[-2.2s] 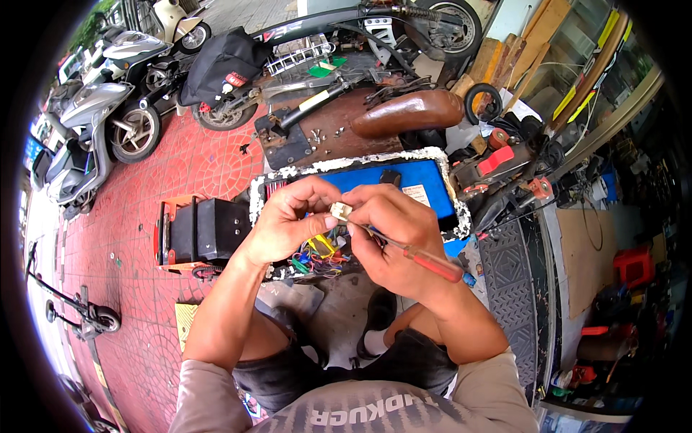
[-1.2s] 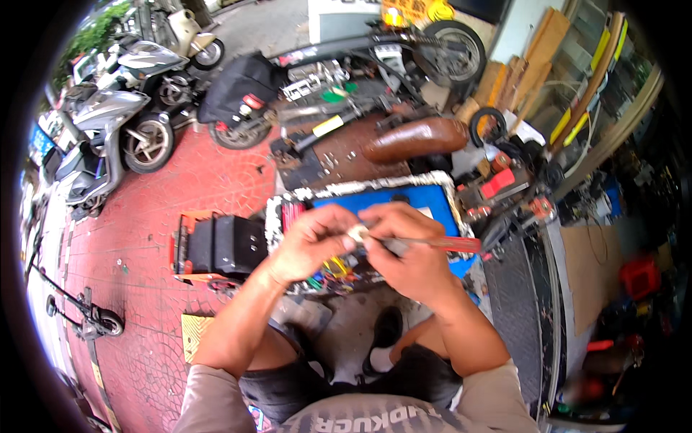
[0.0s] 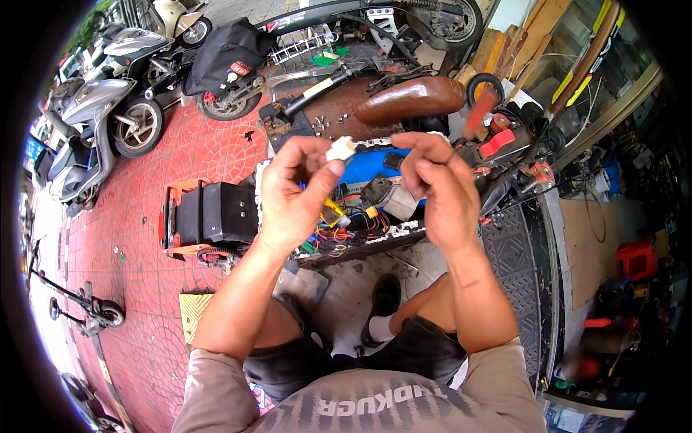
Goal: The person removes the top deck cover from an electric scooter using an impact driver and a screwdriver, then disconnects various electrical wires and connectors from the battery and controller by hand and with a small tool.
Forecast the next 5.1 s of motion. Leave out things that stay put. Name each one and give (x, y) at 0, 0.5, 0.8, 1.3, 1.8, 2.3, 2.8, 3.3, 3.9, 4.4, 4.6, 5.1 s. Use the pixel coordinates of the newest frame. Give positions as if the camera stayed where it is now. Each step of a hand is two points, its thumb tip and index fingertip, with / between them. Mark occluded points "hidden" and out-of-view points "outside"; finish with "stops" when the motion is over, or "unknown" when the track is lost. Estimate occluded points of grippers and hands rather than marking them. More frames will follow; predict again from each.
small red-handled screwdriver: (474, 121) (441, 128) (388, 127) hidden hidden hidden (437, 372) outside hidden hidden hidden hidden
small white plastic connector: (341, 149) (324, 171) (315, 183) (301, 203) (301, 203) hidden hidden hidden hidden hidden hidden hidden
left hand: (341, 164)/(334, 151) (336, 173)/(330, 165) (331, 211)/(312, 199) (314, 221)/(307, 206) (299, 237)/(294, 222) (315, 183)/(311, 175) (251, 140)/(258, 144) (346, 185)/(345, 188) (470, 360)/(465, 359) (443, 374)/(438, 373) (443, 372)/(436, 371) (490, 328)/(480, 328)
right hand: (423, 160)/(399, 146) (421, 151)/(421, 151) (380, 143)/(385, 145) (528, 139)/(513, 126) (423, 338)/(422, 340) (409, 335)/(409, 336) (428, 377)/(423, 379) (415, 427)/(412, 428) (403, 414)/(403, 411) (418, 421)/(417, 419) (419, 422)/(417, 420) (484, 415)/(483, 412)

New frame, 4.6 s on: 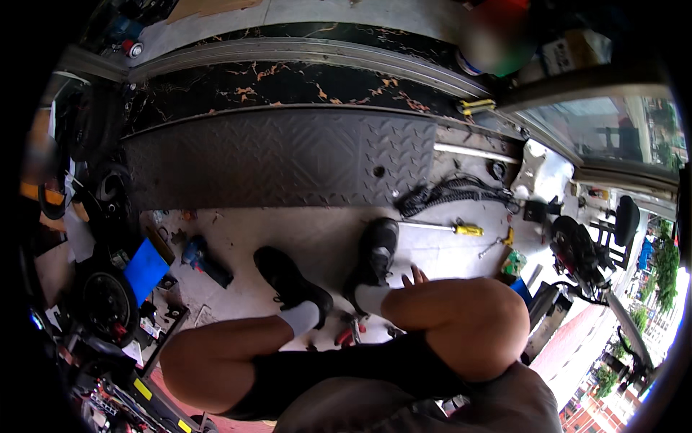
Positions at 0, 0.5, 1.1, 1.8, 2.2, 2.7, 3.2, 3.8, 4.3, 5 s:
left hand: (308, 346)/(310, 341) (230, 339)/(237, 333) unknown
right hand: (403, 326)/(400, 325) (429, 292)/(424, 288) (581, 48)/(574, 73) unknown

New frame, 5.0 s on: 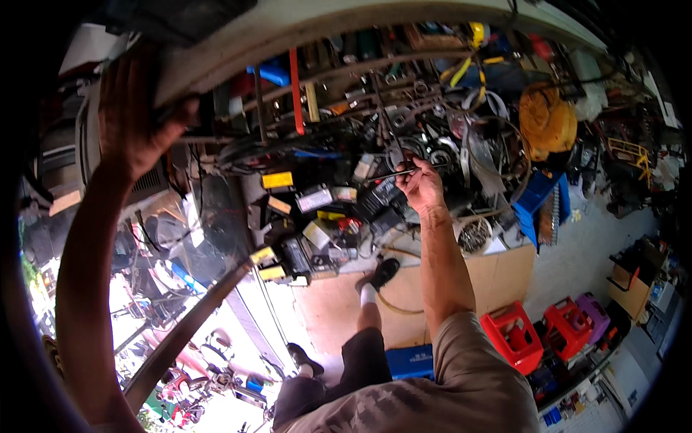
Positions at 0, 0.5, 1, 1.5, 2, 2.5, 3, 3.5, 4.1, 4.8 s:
metal T-handle socket wrench: (394, 139) (420, 283) (417, 370) (300, 357) (187, 341) (171, 348) (162, 344) (187, 348) (184, 324) (168, 339)
left hand: (191, 102)/(153, 50) (236, 141)/(201, 106) (257, 388)/(260, 388) (293, 408)/(296, 406) (269, 422)/(272, 421) (194, 384)/(197, 382) (173, 335)/(178, 335) (205, 358)/(211, 361) (196, 329)/(198, 325) (165, 333)/(165, 331)
right hand: (417, 157)/(407, 154) (451, 314)/(442, 307) (432, 365)/(426, 369) (297, 357)/(300, 356) (188, 345)/(190, 340) (169, 350)/(175, 348) (160, 346)/(166, 345) (188, 356)/(190, 356) (187, 336)/(187, 333) (166, 340)/(168, 336)

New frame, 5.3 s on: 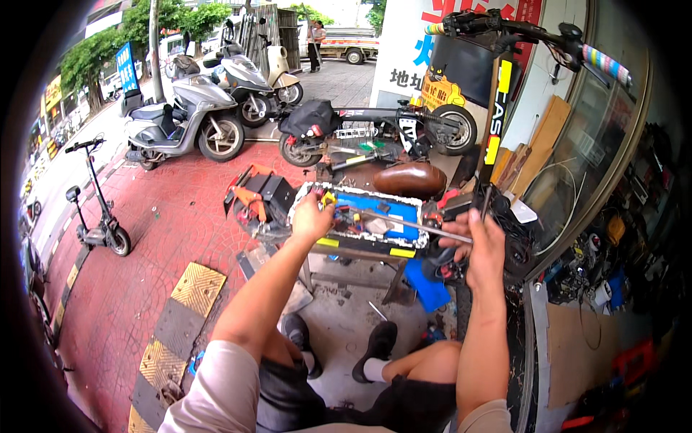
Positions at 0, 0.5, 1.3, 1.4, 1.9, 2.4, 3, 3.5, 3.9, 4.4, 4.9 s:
metal T-handle socket wrench: (422, 227) (409, 221) (378, 221) (378, 223) (377, 221) (362, 195) (360, 178) (370, 185) (370, 190) (370, 189) (374, 194)
yellow terminal block with wires: (328, 200) (334, 201) (321, 206) stops
left hand: (332, 207)/(319, 199) (339, 202)/(329, 199) (324, 197)/(332, 198) (325, 193)/(331, 197) (326, 187)/(332, 195) (321, 187)/(327, 197) (317, 189)/(326, 199) stops
right hand: (477, 212)/(461, 221) (461, 211)/(445, 220) (422, 204)/(407, 214) (423, 207)/(408, 216) (412, 203)/(407, 213) (381, 163)/(391, 179) (376, 154)/(370, 166) (367, 181)/(366, 184) (383, 168)/(374, 169) (344, 189)/(351, 201) (342, 193)/(343, 195)

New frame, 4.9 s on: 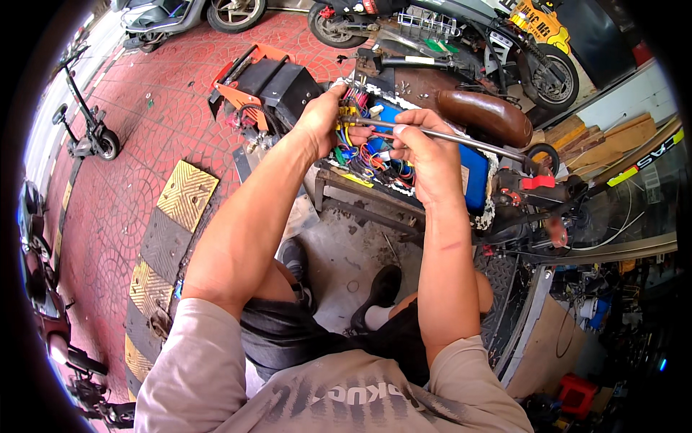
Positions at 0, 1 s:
metal T-handle socket wrench: (452, 139) (449, 166)
right hand: (397, 118)/(397, 121) (360, 124)/(354, 113)

